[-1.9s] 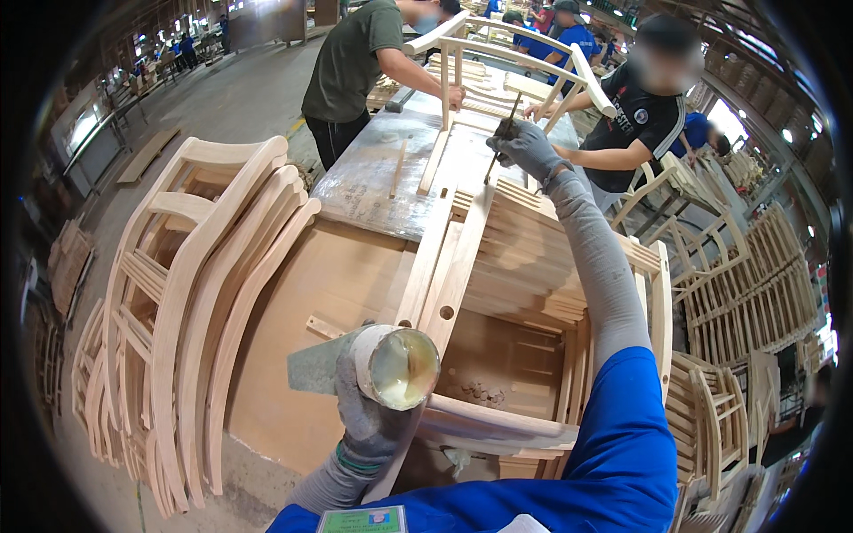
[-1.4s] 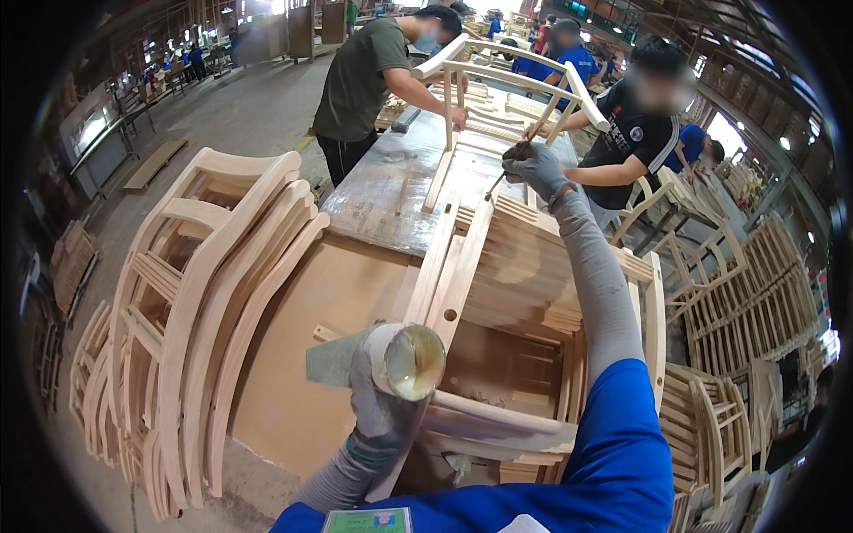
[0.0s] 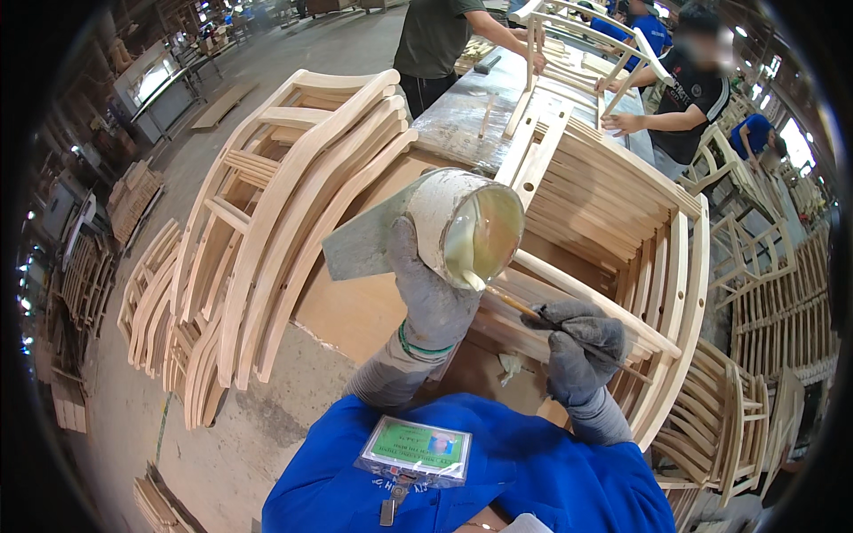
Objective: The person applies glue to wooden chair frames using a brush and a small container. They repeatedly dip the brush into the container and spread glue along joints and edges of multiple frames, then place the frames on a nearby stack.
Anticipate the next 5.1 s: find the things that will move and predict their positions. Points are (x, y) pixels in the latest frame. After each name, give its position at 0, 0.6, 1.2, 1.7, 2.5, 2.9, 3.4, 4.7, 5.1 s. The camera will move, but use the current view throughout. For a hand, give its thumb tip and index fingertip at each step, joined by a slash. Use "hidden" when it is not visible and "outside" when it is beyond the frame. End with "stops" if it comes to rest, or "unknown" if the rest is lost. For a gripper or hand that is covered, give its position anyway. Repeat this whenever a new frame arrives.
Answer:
glue cup with flat metal blade: (453, 229) (411, 224) (392, 232) (384, 235) (383, 236) (374, 252) (406, 282) stops
thin wooden glue brush: (560, 329) (763, 200) (732, 197) (727, 193) (726, 225) (727, 272) (675, 382) (653, 390) (650, 389)
left hand: (399, 234)/(437, 192) (376, 219)/(407, 198) (373, 224)/(395, 212) (364, 224)/(388, 212) (364, 228)/(391, 215) (377, 250)/(373, 228) (374, 281)/(402, 259) (409, 298)/(383, 263) (396, 292)/(387, 263)
right hand: (553, 337)/(568, 323) (746, 181)/(748, 185) (723, 187)/(729, 198) (719, 190)/(725, 194) (716, 220)/(718, 214) (724, 267)/(722, 256) (662, 374)/(685, 367) (635, 387)/(654, 372) (634, 387)/(652, 373)

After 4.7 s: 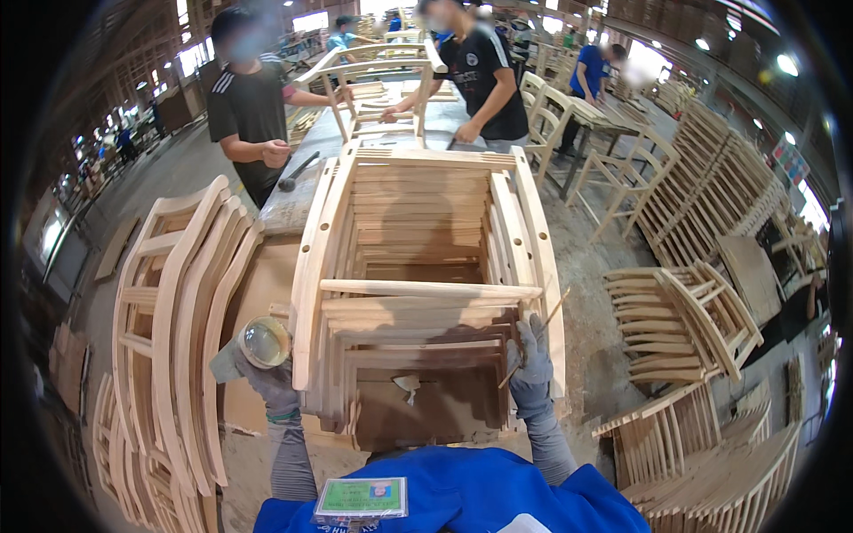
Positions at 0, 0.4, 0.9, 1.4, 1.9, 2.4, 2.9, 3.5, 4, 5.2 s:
glue cup with flat metal blade: (261, 344) (260, 345) (260, 344) (252, 342) (255, 350) (258, 374) (266, 358) (284, 363) (303, 350) (289, 359)
thin wooden glue brush: (534, 338) (531, 339) (510, 357) (470, 383) (545, 326) (543, 352) (540, 331) stops
left hand: (269, 353)/(245, 334) (256, 351)/(246, 333) (255, 353)/(246, 331) (246, 354)/(246, 335) (252, 360)/(243, 342) (243, 386)/(238, 370) (279, 363)/(243, 354) (286, 366)/(255, 357) (302, 360)/(272, 345) (289, 365)/(263, 350)
right hand: (514, 345)/(523, 322) (513, 346)/(521, 324) (506, 352)/(505, 335) (461, 404)/(441, 397) (523, 345)/(541, 311) (516, 370)/(545, 336) (510, 345)/(541, 312) (512, 343)/(541, 312) (523, 340)/(550, 310) (514, 345)/(542, 314)

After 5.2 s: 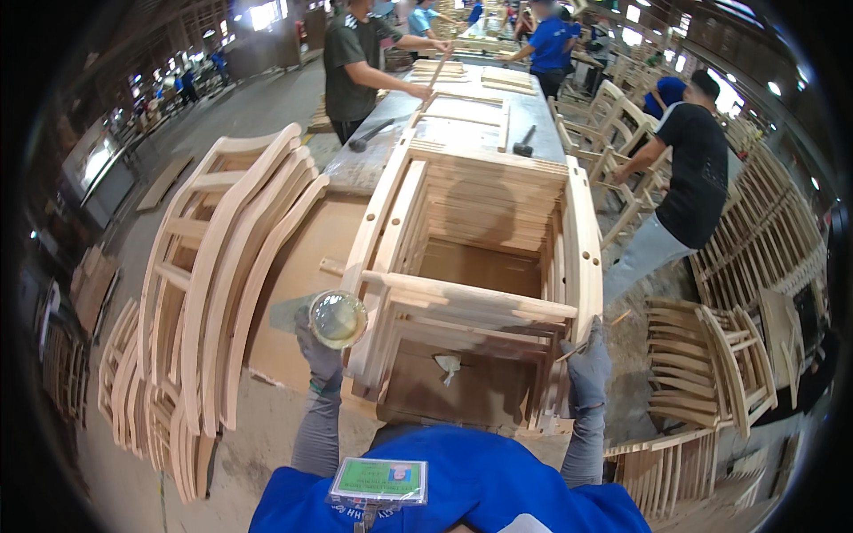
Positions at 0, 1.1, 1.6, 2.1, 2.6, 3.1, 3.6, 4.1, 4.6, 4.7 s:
glue cup with flat metal blade: (333, 318) (316, 315) stops
left hand: (332, 324)/(307, 305) (325, 323)/(284, 309) (327, 323)/(283, 308) (327, 323)/(280, 308) (328, 324)/(281, 311) (326, 322)/(282, 313) (326, 324)/(282, 310) (328, 324)/(282, 309) stops

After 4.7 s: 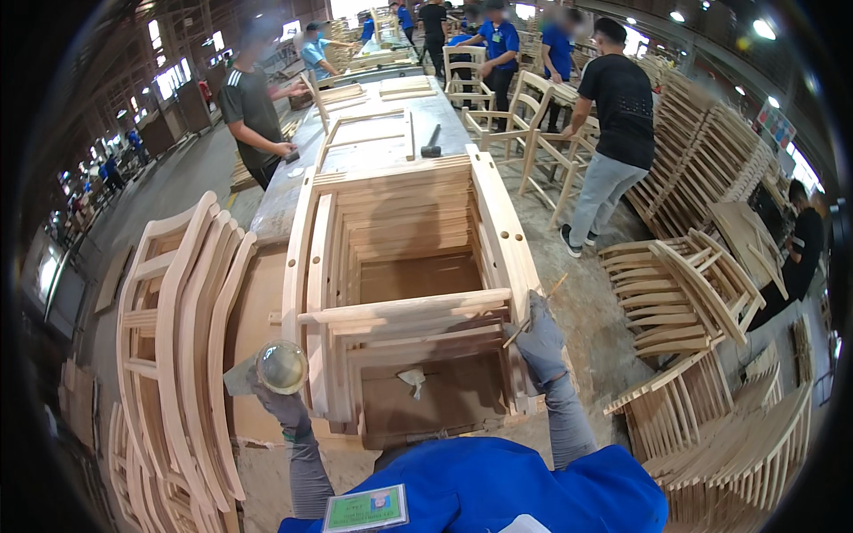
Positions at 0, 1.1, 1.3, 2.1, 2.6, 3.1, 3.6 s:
glue cup with flat metal blade: (279, 368) (268, 370) (280, 363) (180, 432) (149, 442) (130, 438) (128, 428)
thin wooden glue brush: (534, 312) (540, 311) (544, 308) (218, 395) (150, 427) (157, 433) (163, 418)
left hand: (288, 374)/(249, 368) (255, 383)/(256, 357) (247, 374)/(260, 346) (163, 444)/(171, 418) (134, 452)/(142, 428) (118, 453)/(119, 419) (120, 446)/(115, 417)
right hand: (507, 328)/(535, 293) (515, 314)/(534, 287) (523, 309)/(540, 284) (225, 403)/(218, 396) (152, 439)/(147, 429) (166, 441)/(157, 430) (167, 420)/(161, 409)

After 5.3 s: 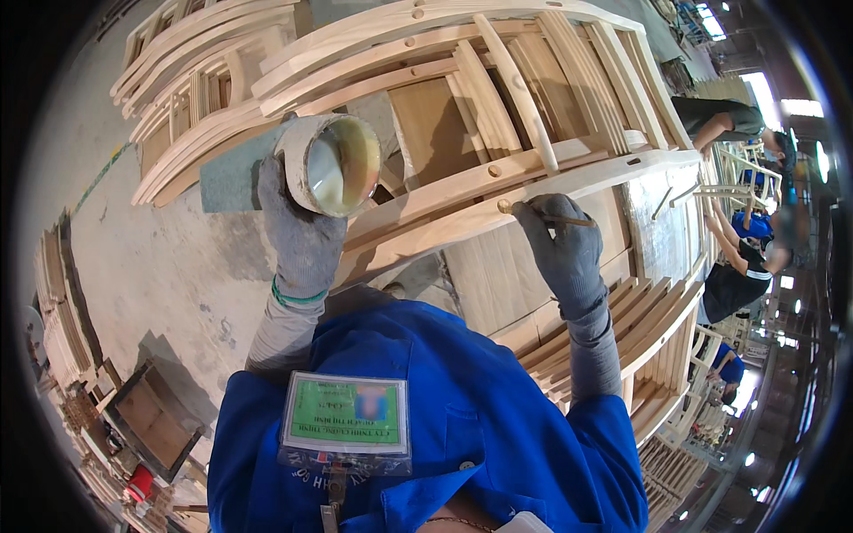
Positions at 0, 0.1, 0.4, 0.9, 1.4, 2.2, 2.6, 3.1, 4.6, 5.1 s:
glue cup with flat metal blade: (324, 165) (325, 167) (327, 163) (395, 174) (390, 153) (303, 114) (270, 114) (268, 119) (368, 85) (437, 71)
thin wooden glue brush: (549, 217) (549, 217) (547, 212) (578, 267) (525, 319) outside outside outside (548, 170) (585, 195)
left hand: (350, 188)/(291, 147) (349, 188)/(291, 147) (350, 187)/(288, 147) (406, 219)/(352, 148) (411, 182)/(353, 128) (313, 124)/(273, 104) (285, 123)/(248, 105) (285, 135)/(232, 116) (265, 105)/(326, 37) (451, 100)/(355, 51)
right hand: (520, 209)/(534, 212) (520, 209)/(533, 214) (518, 205)/(532, 210) (564, 262)/(586, 248) (518, 359)/(543, 343) outside outside outside (509, 174)/(513, 146) (591, 203)/(611, 205)

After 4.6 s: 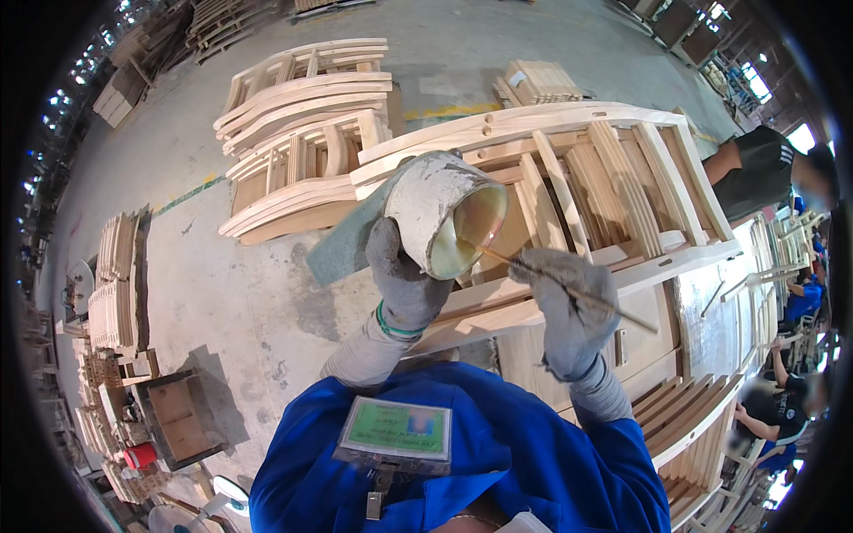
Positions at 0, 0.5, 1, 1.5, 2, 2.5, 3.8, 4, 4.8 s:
glue cup with flat metal blade: (443, 216) (492, 204) (524, 167) (450, 169) (454, 164) (454, 168) (475, 195) (486, 209) (461, 215)
thin wooden glue brush: (560, 282) (587, 301) (620, 230) (638, 99) (632, 101) (618, 99) (575, 327) (593, 308) (713, 236)
left hand: (377, 218)/(417, 175) (500, 228)/(437, 182) (530, 187)/(481, 145) (455, 176)/(419, 151) (452, 177)/(429, 151) (465, 185)/(424, 156) (475, 235)/(413, 195) (474, 236)/(418, 195) (474, 238)/(431, 195)
right hand: (532, 285)/(536, 265) (593, 307)/(607, 308) (642, 244)/(641, 231) (627, 93)/(628, 101) (617, 95)/(624, 99) (599, 98)/(605, 100) (600, 360)/(594, 338) (591, 331)/(602, 309) (711, 228)/(707, 235)

